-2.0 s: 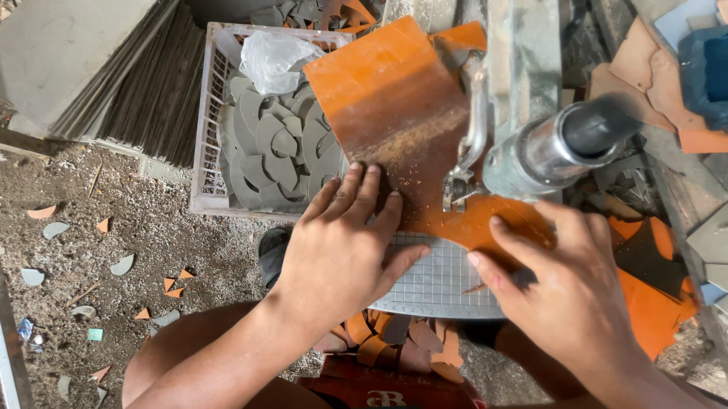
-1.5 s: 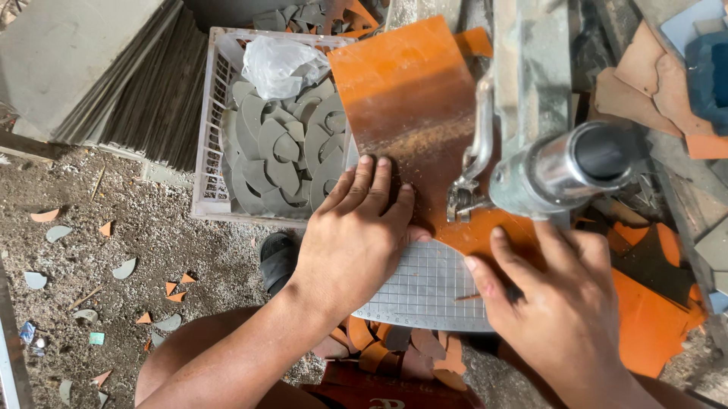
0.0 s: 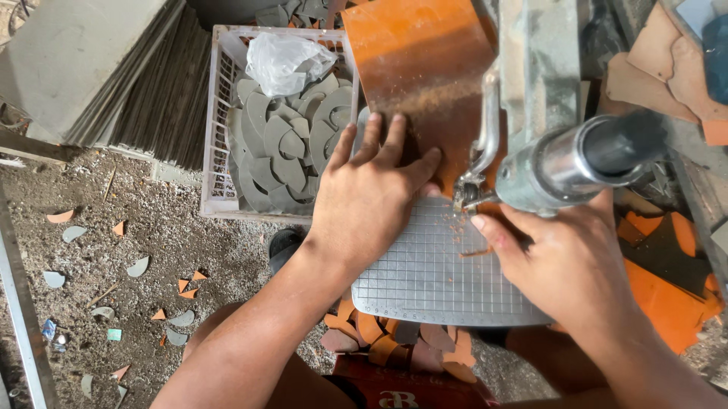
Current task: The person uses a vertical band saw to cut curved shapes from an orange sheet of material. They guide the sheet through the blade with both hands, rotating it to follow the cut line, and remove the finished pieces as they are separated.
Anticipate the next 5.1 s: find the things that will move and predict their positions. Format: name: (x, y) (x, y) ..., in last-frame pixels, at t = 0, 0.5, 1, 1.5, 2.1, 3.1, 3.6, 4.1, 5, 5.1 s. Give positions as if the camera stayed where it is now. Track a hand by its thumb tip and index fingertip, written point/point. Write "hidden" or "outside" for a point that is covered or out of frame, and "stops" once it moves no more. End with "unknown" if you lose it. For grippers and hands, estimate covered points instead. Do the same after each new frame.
orange sheet: (438, 108) (401, 79) (398, 80) (402, 81) (348, 153) (365, 266) (446, 309) (548, 297) (539, 241) (539, 241)
left hand: (434, 192)/(435, 155) (433, 170)/(425, 139) (437, 175)/(427, 145) (428, 177)/(432, 144) (354, 232)/(364, 193) (319, 318)/(291, 326) (356, 306)/(368, 276) (444, 356)/(439, 303) (450, 290)/(441, 257) (451, 304)/(446, 254)
right hand: (479, 227)/(492, 207) (533, 177)/(534, 159) (503, 162)/(506, 148) (530, 138)/(546, 102) (493, 370)/(486, 353) (428, 296)/(430, 243) (502, 354)/(467, 291) (491, 351)/(514, 264) (523, 304)/(521, 187) (528, 299)/(519, 191)

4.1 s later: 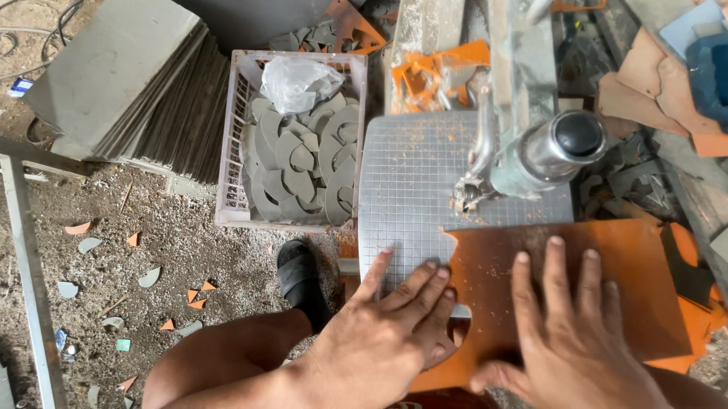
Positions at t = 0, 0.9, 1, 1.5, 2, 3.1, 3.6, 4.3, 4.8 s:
orange sheet: (546, 290) (537, 236) (537, 236) (536, 236) (529, 232) (529, 232) (539, 234) (485, 301) (474, 303)
left hand: (445, 344)/(440, 294) (451, 282)/(443, 251) (452, 295)/(447, 247) (459, 298)/(449, 241) (459, 292)/(445, 235) (467, 324)/(448, 290) (478, 371)/(456, 301) (368, 319)/(396, 283) (414, 354)/(420, 274)
right hand: (493, 346)/(514, 260) (524, 300)/(520, 187) (529, 295)/(519, 191) (527, 276)/(502, 169) (515, 275)/(501, 150) (475, 281)/(521, 182) (460, 259)/(544, 166) (523, 381)/(516, 294) (513, 366)/(496, 290)

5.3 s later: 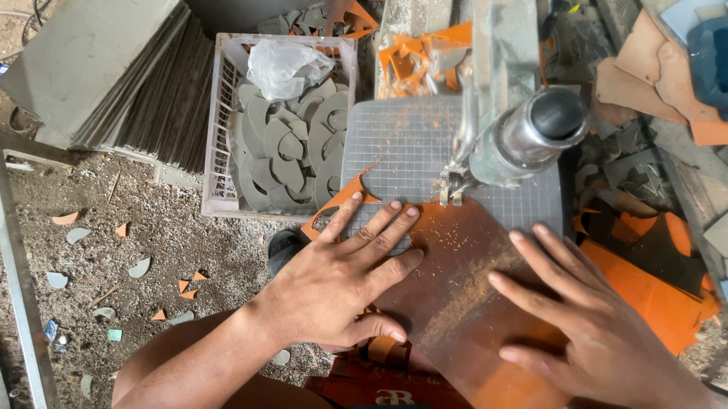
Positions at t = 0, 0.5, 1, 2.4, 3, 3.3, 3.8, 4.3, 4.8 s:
orange sheet: (466, 290) (462, 285) (459, 283) (441, 255) (432, 241) (434, 234) (440, 230) (433, 217) (430, 202)
left hand: (409, 338)/(417, 251) (409, 335)/(418, 250) (392, 325)/(409, 244) (369, 284)/(406, 197) (368, 260)/(397, 174) (367, 251)/(400, 166) (377, 237)/(369, 161) (493, 356)/(451, 265) (474, 322)/(431, 237)
right hand: (501, 356)/(491, 281) (500, 345)/(494, 278) (486, 334)/(497, 280) (481, 292)/(495, 261) (482, 266)/(497, 239) (483, 262)/(494, 237) (487, 340)/(498, 245) (497, 350)/(492, 267) (468, 339)/(480, 256)

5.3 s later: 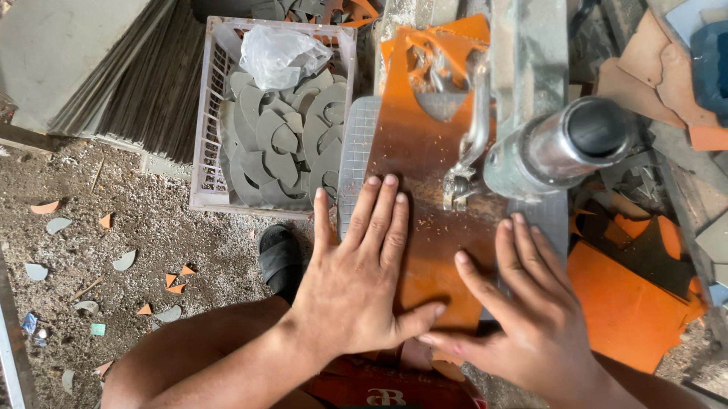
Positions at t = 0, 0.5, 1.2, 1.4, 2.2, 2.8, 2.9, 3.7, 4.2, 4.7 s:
orange sheet: (438, 193) (434, 181) (440, 167) (438, 161) (463, 168) (452, 166) (453, 163) (441, 143) (444, 110) (423, 100)
left hand: (444, 303)/(394, 195) (412, 257)/(406, 162) (391, 200)/(406, 120) (392, 171)/(391, 86) (369, 215)/(400, 191) (413, 207)/(412, 172) (413, 204)/(411, 169) (404, 165)/(418, 145) (422, 161)/(427, 120) (373, 180)/(368, 128)
right hand: (429, 338)/(462, 253) (404, 337)/(440, 244) (406, 332)/(439, 244) (408, 330)/(441, 245) (494, 256)/(500, 208) (476, 256)/(489, 206) (479, 250)/(490, 200) (478, 229)/(494, 193) (488, 205)/(489, 193) (500, 287)/(518, 234)

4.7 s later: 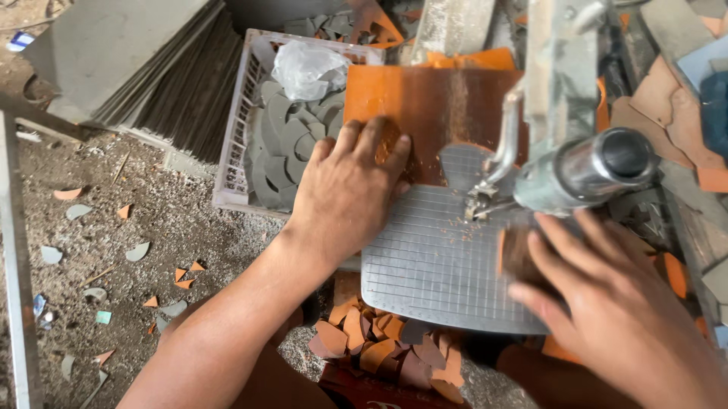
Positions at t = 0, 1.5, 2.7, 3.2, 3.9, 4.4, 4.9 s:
orange sheet: (455, 114) (443, 237) (448, 222) (451, 223) (454, 232) (457, 222) (454, 227)
left hand: (403, 183)/(401, 135) (395, 274)/(416, 207) (395, 246)/(418, 187) (413, 254)/(414, 187) (438, 266)/(415, 199) (459, 269)/(417, 207) (395, 236)/(415, 205)
right hand: (515, 292)/(533, 244) (480, 290)/(507, 240) (506, 244)/(503, 224) (534, 218)/(525, 187) (553, 188)/(555, 187) (553, 151)/(562, 152) (513, 275)/(526, 233)

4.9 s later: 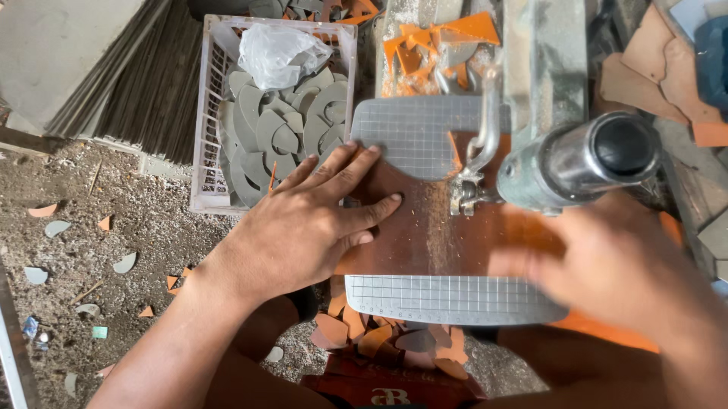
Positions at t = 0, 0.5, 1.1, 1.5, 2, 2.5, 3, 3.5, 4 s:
orange sheet: (438, 225) (452, 233) (457, 232) (462, 223) (463, 220) (463, 207) (457, 194) (457, 183) (453, 166)
left hand: (374, 245)/(394, 208) (331, 263)/(381, 232) (373, 282)/(396, 258) (394, 304)/(407, 272) (415, 305)/(414, 292) (419, 290)/(425, 271) (420, 260)/(423, 248) (431, 250)/(430, 233) (438, 241)/(439, 224)
right hand: (504, 270)/(517, 222) (525, 250)/(519, 217) (432, 361)/(478, 274) (431, 337)/(473, 282) (456, 319)/(486, 271) (460, 299)/(487, 257) (457, 282)/(486, 242) (462, 269)/(487, 235) (473, 260)/(493, 223)

